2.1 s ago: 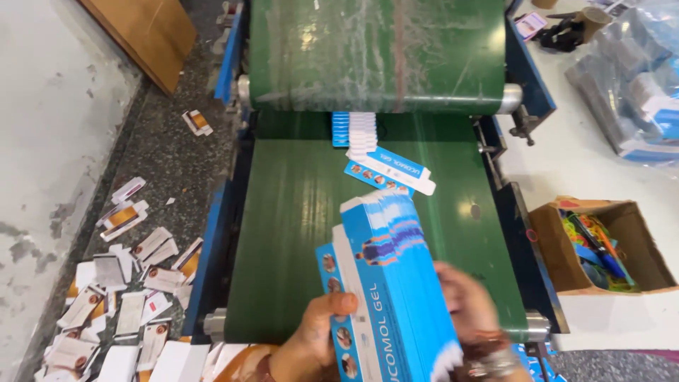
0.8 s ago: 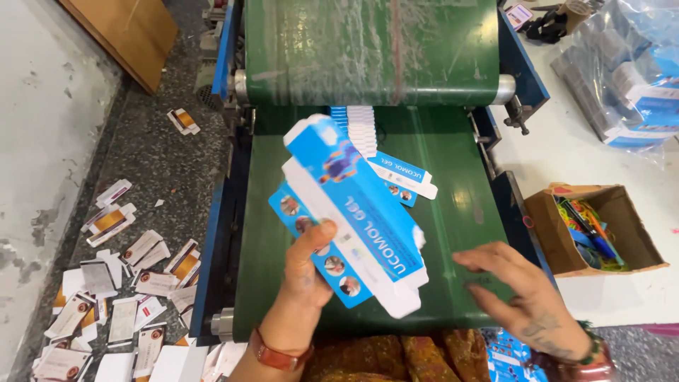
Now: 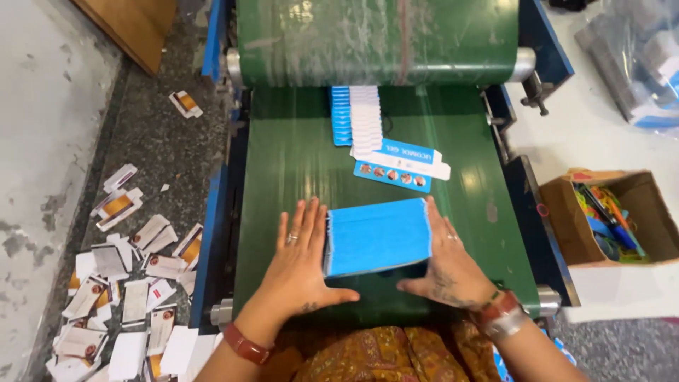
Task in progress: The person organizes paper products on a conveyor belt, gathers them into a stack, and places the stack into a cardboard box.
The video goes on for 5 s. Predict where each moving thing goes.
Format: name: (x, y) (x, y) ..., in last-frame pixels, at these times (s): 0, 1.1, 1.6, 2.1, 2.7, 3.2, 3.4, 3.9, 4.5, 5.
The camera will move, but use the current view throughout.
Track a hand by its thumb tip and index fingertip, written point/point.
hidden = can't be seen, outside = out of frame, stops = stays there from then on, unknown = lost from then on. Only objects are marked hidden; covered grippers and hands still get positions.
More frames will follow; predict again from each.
stack of blue and white flat cartons: (378, 238) outside outside outside stops
single flat Ucomol Gel carton: (400, 166) (400, 166) (397, 186) (440, 236) (450, 259) (363, 201) (367, 198) hidden hidden hidden
stack of blue and white flat cartons: (356, 117) (356, 117) (356, 117) (356, 117) (356, 117) (354, 138) (358, 143) stops
left hand: (361, 293)/(319, 201) (446, 209)/(442, 163) (430, 236)/(421, 192) (452, 304)/(460, 261) (343, 171)/(353, 170) (333, 161)/(350, 165) (329, 159)/(345, 164) (334, 143)/(338, 139) (344, 141)/(331, 120) (341, 152)/(328, 134)
right hand: (399, 291)/(431, 193) outside outside (547, 277)/(577, 252) (460, 262)/(465, 235) (383, 190)/(385, 171) (390, 176)/(379, 162) (386, 142)/(373, 133) (371, 142)/(378, 125) (366, 152)/(379, 131)

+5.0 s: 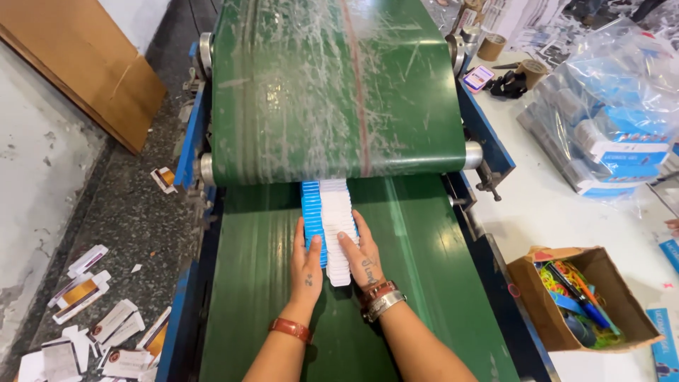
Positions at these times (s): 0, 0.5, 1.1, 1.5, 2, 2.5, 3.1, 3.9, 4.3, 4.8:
stack of blue and white flat cartons: (329, 228) (328, 232) (324, 234) (325, 236) (326, 231) (325, 231) (327, 235) (326, 235) (326, 238) (328, 243)
left hand: (317, 238)/(305, 219) (315, 244)/(304, 224) (315, 250)/(304, 229) (308, 250)/(304, 233) (315, 236)/(304, 221) (315, 242)/(302, 224) (318, 250)/(302, 230) (312, 236)/(303, 222) (319, 248)/(305, 227) (320, 258)/(305, 236)
right hand: (341, 236)/(352, 213) (343, 240)/(352, 219) (344, 245)/(352, 224) (348, 246)/(355, 226) (343, 233)/(349, 216) (341, 239)/(351, 215) (343, 247)/(355, 222) (348, 233)/(353, 216) (349, 244)/(355, 222) (351, 251)/(356, 229)

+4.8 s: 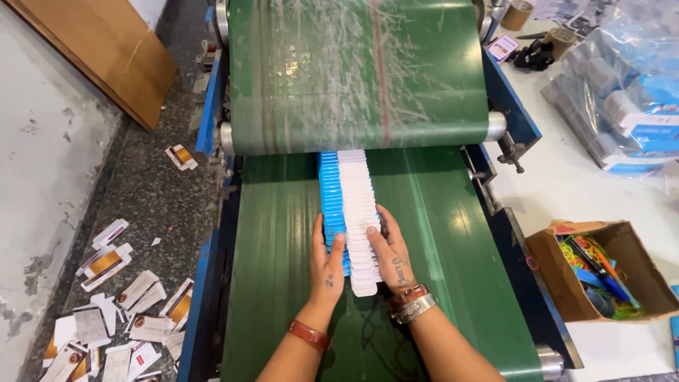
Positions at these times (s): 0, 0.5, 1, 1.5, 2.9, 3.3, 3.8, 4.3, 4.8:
stack of blue and white flat cartons: (348, 221) (347, 228) (348, 234) (352, 227) (349, 224) (349, 229) (353, 216) (356, 233) (385, 289)
left hand: (340, 235)/(324, 214) (339, 245)/(325, 220) (340, 257)/(325, 231) (335, 237)/(324, 218) (339, 239)/(324, 216) (329, 237)/(324, 220) (323, 168)/(335, 170) (332, 171)/(322, 176) (355, 267)/(351, 248)
right hand: (371, 229)/(375, 207) (370, 240)/(375, 216) (372, 253)/(377, 226) (377, 231)/(380, 209) (369, 235)/(374, 210) (377, 235)/(377, 215) (370, 163)/(347, 172) (358, 170)/(351, 176) (410, 287)/(408, 246)

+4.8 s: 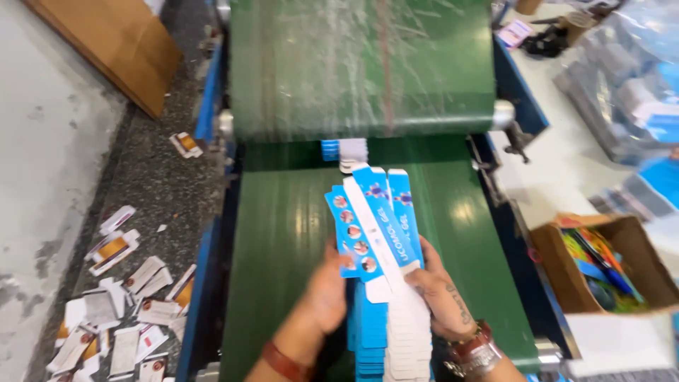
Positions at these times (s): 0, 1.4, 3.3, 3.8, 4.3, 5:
stack of blue and white flat cartons: (384, 276) (372, 255) hidden (397, 300) (373, 280) (341, 254)
red rubber band: hidden hidden hidden hidden (468, 273) (404, 321)
left hand: (354, 254)/(351, 235) (359, 276)/(380, 204) unknown
right hand: (408, 274)/(407, 233) (448, 297)/(494, 224) (591, 224)/(595, 225) (411, 314)/(397, 280) (503, 249)/(499, 248) outside/(409, 344)

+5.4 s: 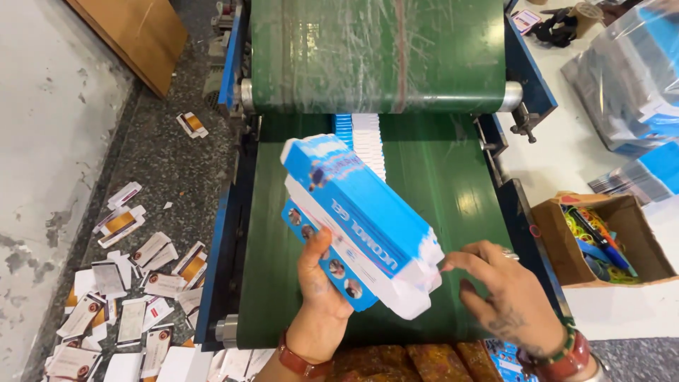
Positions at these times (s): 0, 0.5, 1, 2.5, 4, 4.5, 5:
stack of blue and white flat cartons: (363, 225) (369, 210) (375, 214) (412, 284) outside stops
red rubber band: (437, 270) (443, 285) (450, 279) hidden hidden hidden hidden
left hand: (326, 232)/(346, 207) (350, 224)/(359, 198) (358, 224)/(367, 201) (371, 241)/(384, 205) (379, 296)/(376, 272) (362, 308)/(363, 286) (413, 313)/(410, 300)
right hand: (461, 291)/(444, 262) (472, 345)/(448, 300) (479, 318)/(459, 280) (442, 322)/(463, 227) (583, 218)/(585, 214) (593, 228)/(595, 230) (431, 312)/(433, 310)

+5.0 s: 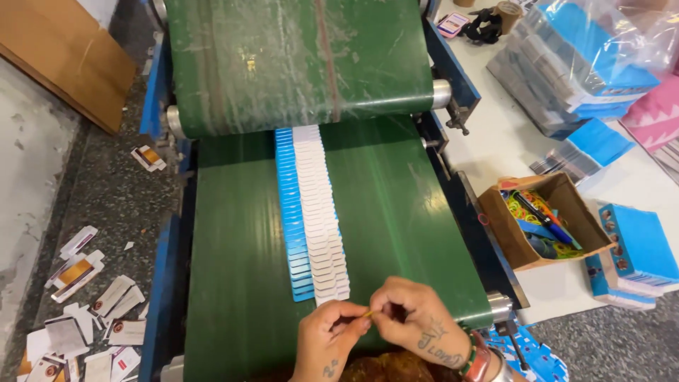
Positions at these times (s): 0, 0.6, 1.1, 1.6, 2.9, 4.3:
stack of blue and white flat cartons: (311, 214) (311, 214) (312, 231) (306, 187) stops
yellow rubber band: (369, 313) (328, 339) hidden hidden hidden hidden
left hand: (366, 321)/(363, 308) (324, 328)/(318, 321) (287, 276)/(286, 261) (296, 189)/(288, 174) (296, 199)/(289, 184) (297, 195)/(283, 180)
right hand: (377, 318)/(379, 315) (380, 325)/(369, 320) (350, 267)/(355, 252) (326, 184)/(329, 171) (336, 195)/(336, 185) (331, 193)/(333, 182)

